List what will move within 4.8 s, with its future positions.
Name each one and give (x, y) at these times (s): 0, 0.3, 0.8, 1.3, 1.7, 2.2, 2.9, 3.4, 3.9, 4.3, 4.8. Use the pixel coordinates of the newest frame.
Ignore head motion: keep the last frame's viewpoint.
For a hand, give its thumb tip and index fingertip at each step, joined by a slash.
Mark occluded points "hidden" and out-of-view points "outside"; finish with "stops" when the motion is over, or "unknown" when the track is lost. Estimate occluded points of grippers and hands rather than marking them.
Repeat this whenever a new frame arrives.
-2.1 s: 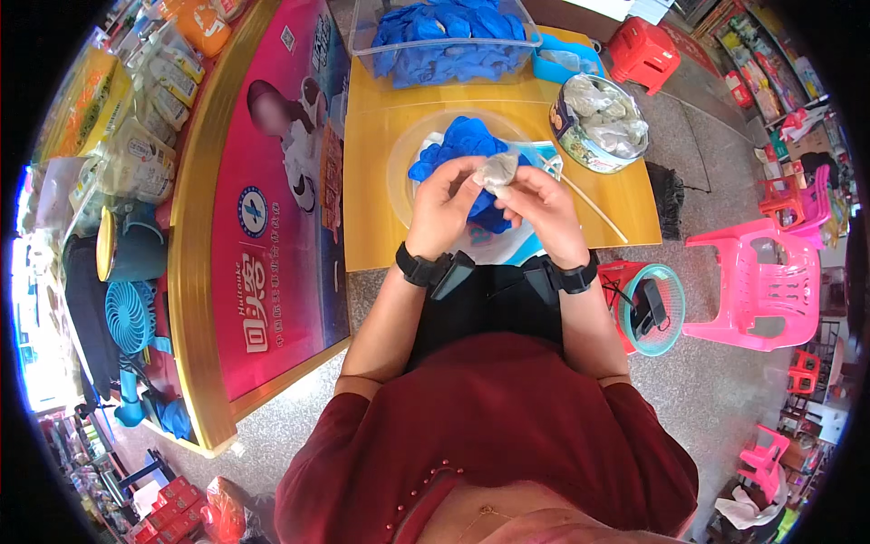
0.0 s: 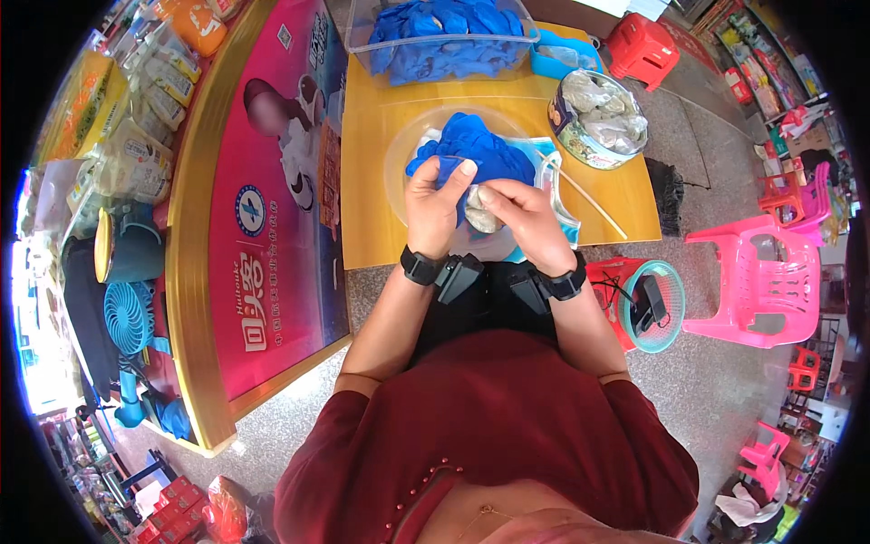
small grey-white filled sachet: (480, 211) (480, 220) (501, 190) (497, 196) (520, 185) (520, 180) (505, 199) (490, 195) (493, 196) (489, 200) (517, 200)
left hand: (471, 166)/(467, 166) (474, 168)/(466, 181) (478, 168)/(487, 165) (479, 172)/(485, 169) (496, 183)/(485, 167) (499, 186)/(494, 187) (491, 183)/(491, 179) (480, 174)/(483, 171) (483, 178)/(484, 175) (481, 176)/(481, 176) (501, 195)/(506, 171)
right hand: (487, 191)/(478, 195) (475, 202)/(475, 208) (484, 185)/(484, 174) (488, 199)/(483, 184) (509, 180)/(512, 179) (515, 176)/(517, 172) (507, 181)/(512, 171) (503, 180)/(506, 169) (501, 183)/(504, 179) (493, 185)/(494, 170) (516, 174)/(515, 183)

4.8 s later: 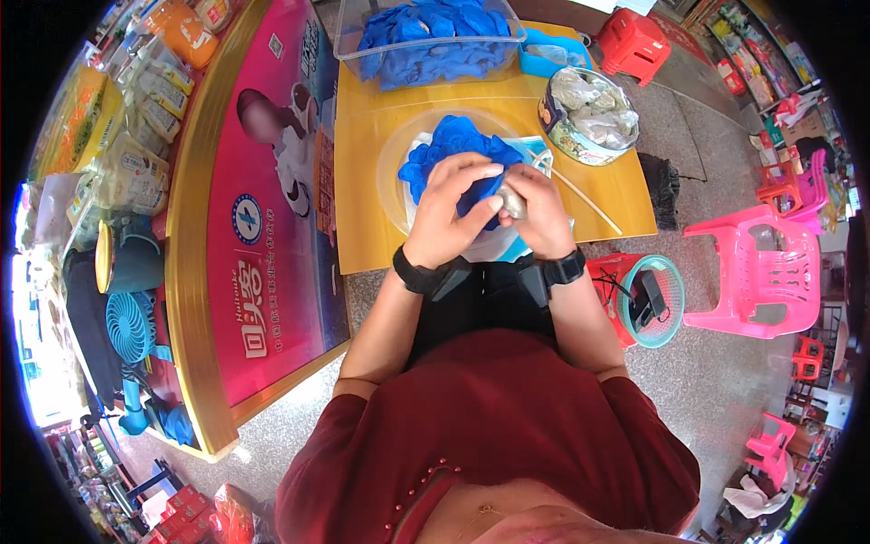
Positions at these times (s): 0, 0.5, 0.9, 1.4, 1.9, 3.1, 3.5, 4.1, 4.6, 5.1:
small grey-white filled sachet: (510, 200) (479, 190) (507, 187) (499, 204) (484, 198) (483, 193) (500, 185) stops
left hand: (493, 195)/(497, 172) (462, 168)/(469, 163) (471, 182)/(476, 179) (481, 177)/(485, 176) (458, 168)/(460, 168) (470, 179)/(467, 176) (473, 175)/(465, 166) (481, 184)/(482, 187) (478, 180)/(482, 189) (491, 189)/(483, 178)
right hand: (508, 174)/(507, 183) (488, 214)/(492, 162) (501, 185)/(502, 172) (484, 205)/(482, 196) (492, 194)/(486, 177) (477, 196)/(481, 180) (495, 182)/(494, 181) (500, 190)/(504, 180) (506, 184)/(508, 168) (506, 188)/(505, 176)

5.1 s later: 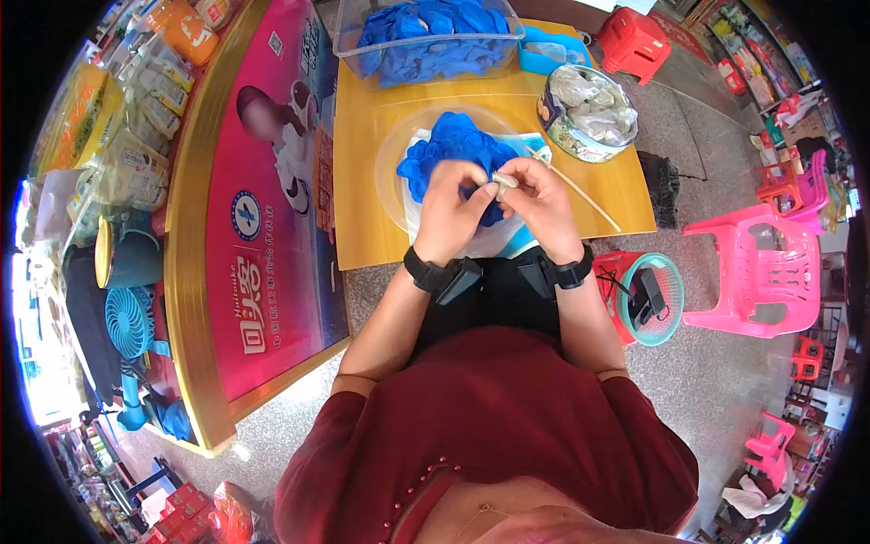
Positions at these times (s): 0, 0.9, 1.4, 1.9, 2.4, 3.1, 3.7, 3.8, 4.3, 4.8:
small grey-white filled sachet: (503, 184) (497, 192) (498, 192) (506, 188) (510, 184) (497, 189) (490, 194) (492, 195) (502, 200) (492, 216)
left hand: (489, 185)/(482, 175) (483, 180)/(481, 167) (478, 186)/(478, 180) (471, 172)/(460, 156) (490, 185)/(489, 184) (485, 183)/(487, 183) (481, 181)/(481, 182) (483, 186)/(479, 185) (469, 177)/(462, 172) (479, 209)/(476, 194)
right hand: (504, 184)/(504, 172) (497, 186)/(490, 185) (500, 190)/(496, 181) (499, 184)/(498, 184) (510, 175)/(507, 176) (496, 189)/(499, 185) (494, 188)/(494, 185) (496, 183)/(497, 182) (513, 173)/(511, 162) (504, 195)/(494, 184)

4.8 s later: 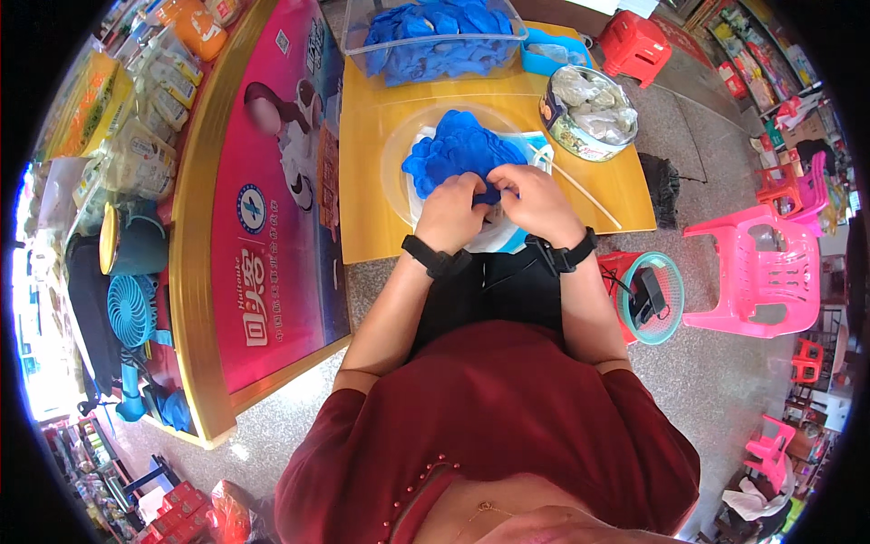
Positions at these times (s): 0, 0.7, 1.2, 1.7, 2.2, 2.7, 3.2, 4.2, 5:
small grey-white filled sachet: (495, 212) (506, 187) (486, 190) (492, 191) (479, 193) (467, 196) hidden hidden hidden
blue fabric pouch: (485, 196) (485, 193) (479, 200) (483, 209) (483, 211) (470, 212) (474, 192) (470, 185) (513, 197)
left hand: (482, 206)/(479, 191) (499, 197)/(502, 167) (474, 164)/(482, 157) (480, 167)/(486, 160) (487, 174)/(495, 167) (453, 155)/(475, 159) (453, 153)/(471, 139) (457, 158)/(467, 153) (522, 210)/(510, 185)
right hand: (507, 191)/(497, 181) (517, 176)/(510, 173) (494, 198)/(496, 185) (491, 199)/(492, 188) (488, 196)/(486, 190) (482, 191)/(471, 174) (481, 180)/(490, 176) (467, 216)/(471, 170) (532, 171)/(531, 176)

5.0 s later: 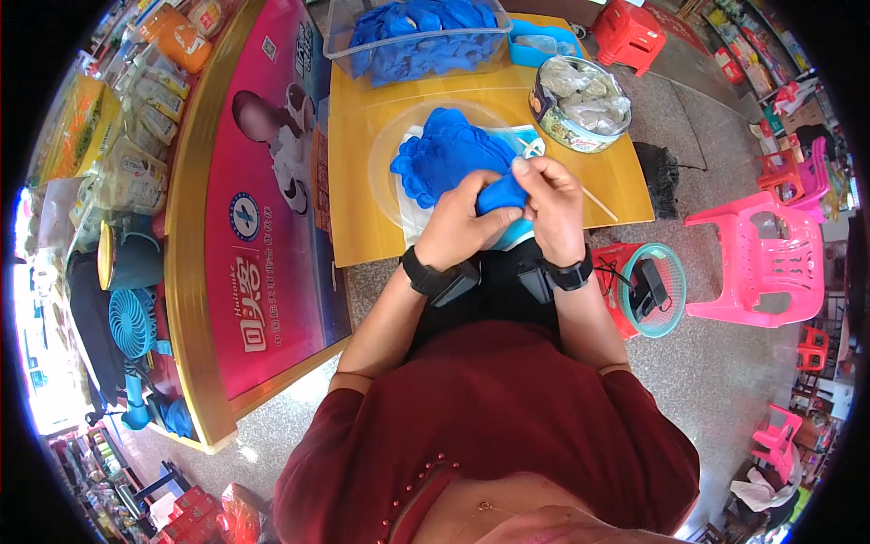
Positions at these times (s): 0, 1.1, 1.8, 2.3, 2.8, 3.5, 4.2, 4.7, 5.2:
blue fabric pouch: (500, 194) (470, 190) (469, 171) (467, 169) (472, 160) outside hidden hidden hidden
blue fabric pouch: hidden hidden hidden hidden hidden (452, 163) (452, 163) (463, 178) (457, 169)
left hand: (511, 207)/(498, 182) (461, 167)/(466, 165) (468, 168)/(469, 150) (473, 168)/(480, 163) (490, 190)/(473, 141) (440, 164)/(444, 148) (411, 150)/(419, 147) (430, 153)/(438, 150) (441, 153)/(446, 171)
right hand: (519, 166)/(518, 172) (474, 204)/(481, 177) (491, 185)/(491, 175) (489, 193)/(490, 179) (491, 175)/(492, 165) (419, 8)/(441, 17) (436, 64)/(445, 63) (485, 159)/(498, 158) (497, 155)/(477, 144)

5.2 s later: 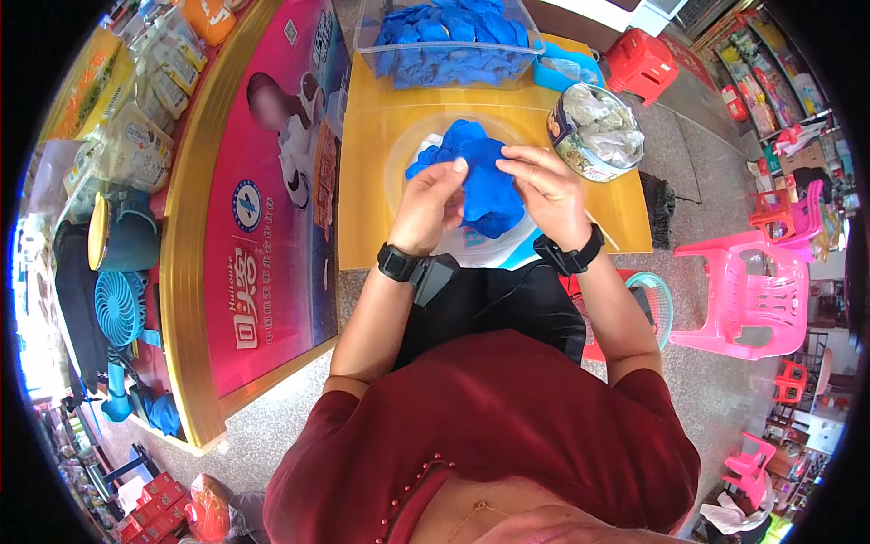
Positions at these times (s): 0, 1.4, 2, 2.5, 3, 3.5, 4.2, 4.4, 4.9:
blue fabric pouch: (488, 188) (482, 196) (478, 195) (478, 200) (487, 201) (484, 204) (475, 207) (481, 211) (470, 194)
left hand: (464, 166)/(467, 185) (472, 173)/(462, 151) (472, 182)/(464, 154) (468, 185)/(457, 147) (485, 187)/(480, 158) (475, 184)/(461, 151) (462, 166)/(470, 155) (491, 187)/(484, 162) (459, 182)/(466, 158)
right hand: (518, 175)/(502, 163) (484, 189)/(489, 184) (488, 188)/(490, 184) (490, 180)/(490, 182) (496, 183)/(496, 182) (493, 185)/(493, 184) (492, 199)/(486, 178) (489, 193)/(489, 180) (469, 206)/(470, 199)

